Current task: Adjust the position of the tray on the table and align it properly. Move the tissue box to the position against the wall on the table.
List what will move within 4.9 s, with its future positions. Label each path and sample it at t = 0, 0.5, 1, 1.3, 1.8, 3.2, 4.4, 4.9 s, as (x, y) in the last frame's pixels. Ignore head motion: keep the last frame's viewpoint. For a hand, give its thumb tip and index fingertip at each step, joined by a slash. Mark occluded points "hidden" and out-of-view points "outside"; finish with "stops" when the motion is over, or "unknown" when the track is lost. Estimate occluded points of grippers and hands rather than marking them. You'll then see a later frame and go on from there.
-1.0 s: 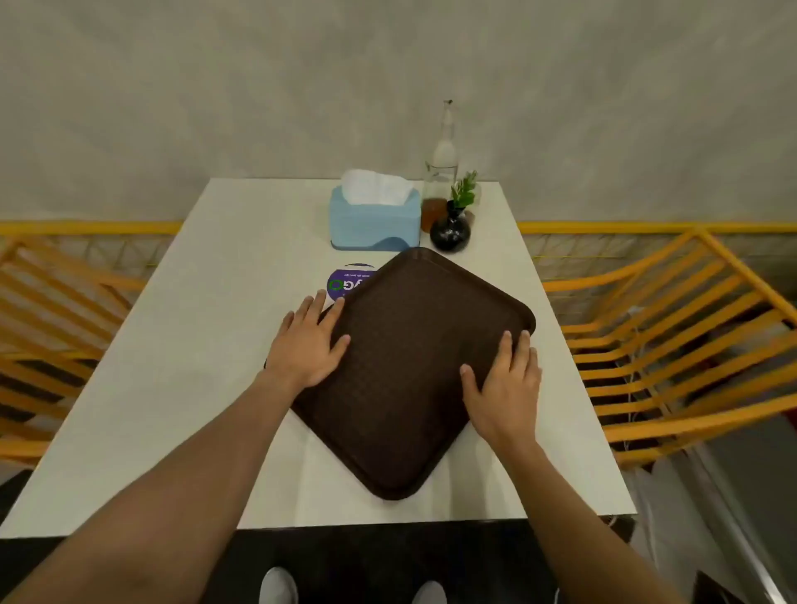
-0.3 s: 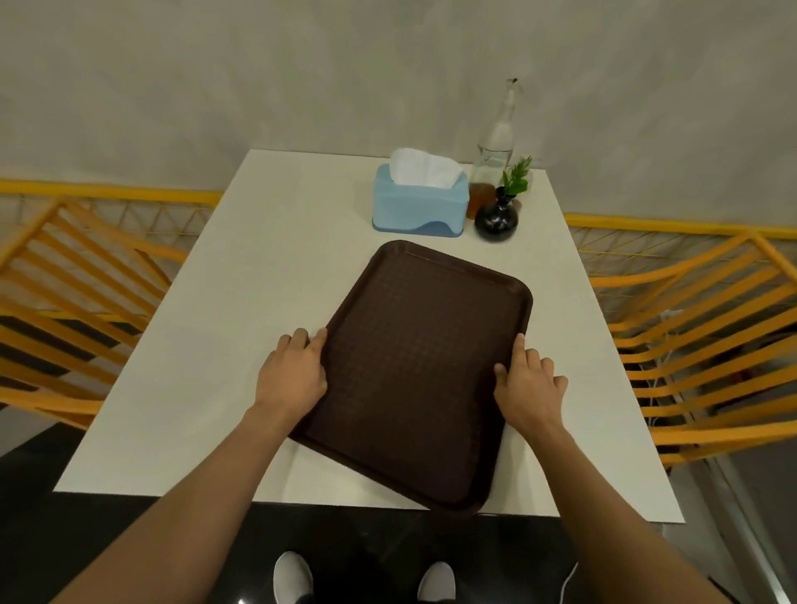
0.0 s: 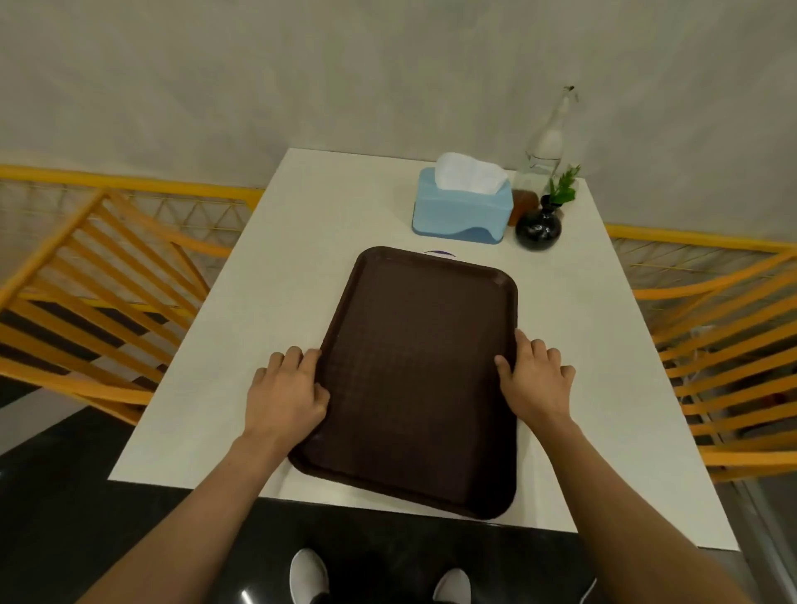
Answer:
dark brown plastic tray: (420, 371) (371, 358) (360, 348) (334, 329) (307, 312) (313, 316) (310, 290) (310, 290)
left hand: (318, 387)/(313, 362) (284, 361)/(277, 324) (256, 359)/(257, 323) (234, 339)/(234, 313) (210, 317)/(210, 294) (218, 327)/(216, 299) (436, 215)/(410, 184) (445, 220)/(407, 182)
right hand: (502, 354)/(521, 332) (435, 359)/(464, 332) (420, 366)/(449, 333) (393, 338)/(422, 308) (362, 326)/(393, 298) (368, 334)/(402, 306) (487, 224)/(514, 200) (479, 233)/(513, 205)

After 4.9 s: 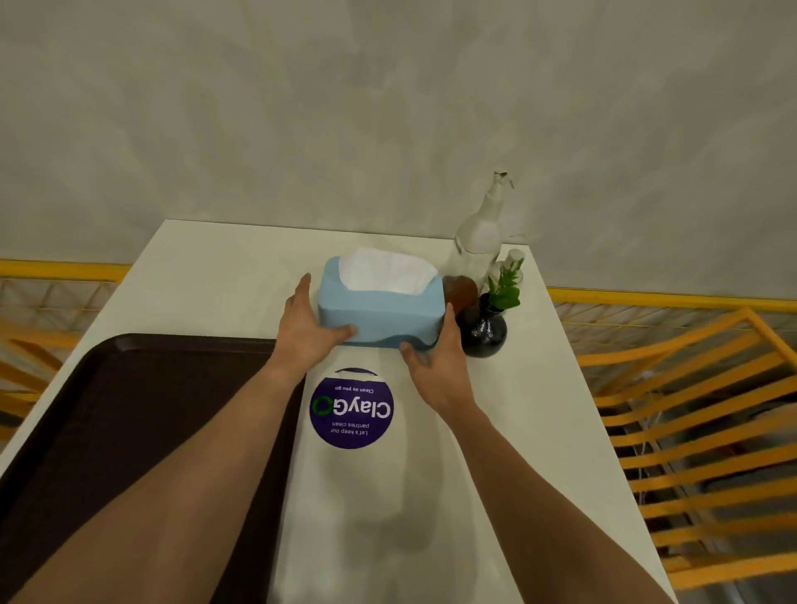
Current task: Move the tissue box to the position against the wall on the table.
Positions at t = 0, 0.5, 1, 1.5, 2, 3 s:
light blue tissue box: (381, 301) (379, 302) (283, 280) (163, 260) (168, 254) (200, 226)
left hand: (356, 331)/(306, 277) (354, 331)/(331, 290) (244, 312)/(225, 265) (115, 295)/(97, 246) (125, 279)/(110, 238) (156, 259)/(142, 234)
right hand: (402, 345)/(444, 304) (407, 340)/(437, 305) (314, 325)/(342, 287) (182, 303)/(222, 264) (182, 284)/(221, 255) (221, 259)/(248, 244)

